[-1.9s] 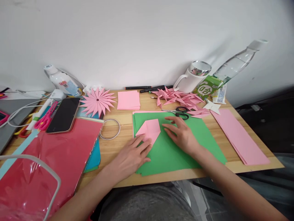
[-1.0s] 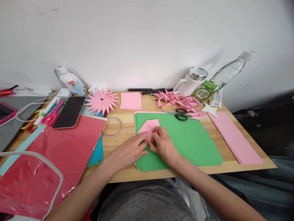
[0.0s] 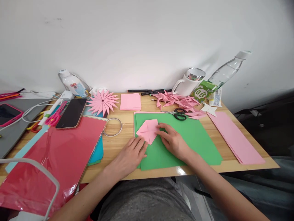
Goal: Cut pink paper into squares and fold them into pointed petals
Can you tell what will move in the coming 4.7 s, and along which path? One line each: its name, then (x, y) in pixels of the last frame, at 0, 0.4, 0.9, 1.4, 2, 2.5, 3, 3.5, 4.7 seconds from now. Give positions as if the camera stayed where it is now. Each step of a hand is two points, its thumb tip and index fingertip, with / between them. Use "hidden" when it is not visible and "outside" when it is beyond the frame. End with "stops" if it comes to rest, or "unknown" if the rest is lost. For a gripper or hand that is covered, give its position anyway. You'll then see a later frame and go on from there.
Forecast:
folded pink paper piece: (148, 131) (149, 136) (150, 140) (148, 137) stops
left hand: (146, 155)/(147, 144) (142, 154)/(141, 145) (136, 141)/(142, 137) (141, 149)/(147, 148) (143, 153)/(148, 150) (143, 151)/(149, 147) (143, 155)/(148, 151) (145, 155)/(150, 150) (147, 158)/(145, 153)
right hand: (163, 136)/(154, 135) (165, 136)/(155, 134) (162, 145)/(154, 146) (153, 141)/(156, 143) (152, 140)/(154, 139) (152, 140)/(153, 140) (152, 140)/(153, 140) (151, 140)/(153, 140) (158, 137)/(160, 140)

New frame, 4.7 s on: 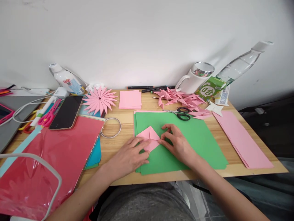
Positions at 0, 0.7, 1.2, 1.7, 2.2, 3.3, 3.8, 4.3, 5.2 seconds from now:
left hand: (148, 162)/(145, 157) (148, 161)/(148, 156) (146, 161)/(151, 154) (150, 159)/(148, 153) (141, 145)/(146, 138) (135, 155)/(142, 149) (134, 150)/(140, 147) (137, 151)/(145, 147) (142, 153)/(146, 150)
right hand: (160, 140)/(162, 142) (162, 139)/(160, 140) (164, 140)/(159, 140) (157, 144)/(150, 138) (154, 142)/(145, 132) (155, 159)/(148, 152) (157, 160)/(145, 152) (155, 157)/(148, 151) (155, 147)/(153, 148)

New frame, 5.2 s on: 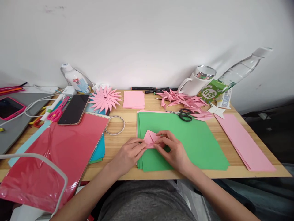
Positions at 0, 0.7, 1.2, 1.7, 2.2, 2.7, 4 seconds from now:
left hand: (145, 150)/(149, 146) (146, 144)/(148, 142) (144, 143)/(148, 142) (145, 143)/(147, 143) (148, 146)/(155, 145) (146, 145)/(154, 139) (147, 167)/(150, 156)
right hand: (157, 144)/(155, 146) (156, 143)/(154, 145) (156, 142)/(155, 144) (156, 142)/(155, 144) (157, 140)/(153, 141) (158, 139)/(151, 140) (160, 142)/(147, 142)

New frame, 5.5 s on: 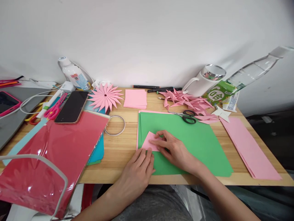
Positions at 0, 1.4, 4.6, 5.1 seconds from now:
right hand: (159, 146)/(149, 142) (162, 145)/(159, 144) unknown

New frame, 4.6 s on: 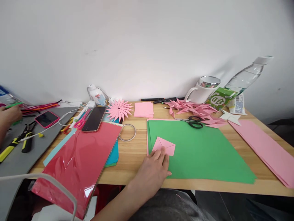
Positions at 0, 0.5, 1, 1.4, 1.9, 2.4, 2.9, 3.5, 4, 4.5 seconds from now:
folded pink paper piece: (164, 147) (165, 147) (164, 146) (160, 146) (162, 142) (161, 142) (164, 142) (164, 137) stops
left hand: (172, 175)/(168, 156) (172, 175)/(168, 155) (174, 177)/(169, 155) (165, 174)/(164, 160) (163, 169)/(162, 155) (150, 154)/(157, 150) (170, 165)/(166, 151) (166, 154)/(163, 142) stops

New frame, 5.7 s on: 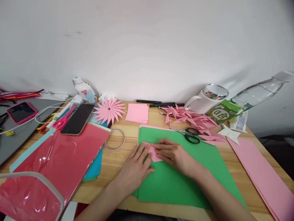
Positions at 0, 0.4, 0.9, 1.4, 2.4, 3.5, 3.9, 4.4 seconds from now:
folded pink paper piece: (154, 153) (154, 154) (154, 154) (153, 154) (156, 153) (152, 132) (148, 140) (147, 140)
left hand: (154, 170)/(152, 155) (154, 170)/(152, 155) (154, 170)/(152, 156) (154, 168)/(152, 157) (153, 168)/(151, 159) (144, 132)/(138, 140) (147, 137)/(146, 131) (147, 137)/(148, 132)
right hand: (157, 156)/(157, 160) (157, 156)/(158, 160) (157, 156)/(157, 161) (156, 155)/(156, 160) (171, 153)/(162, 154) (151, 133)/(156, 126) (148, 139)/(152, 129) (150, 137)/(151, 133)

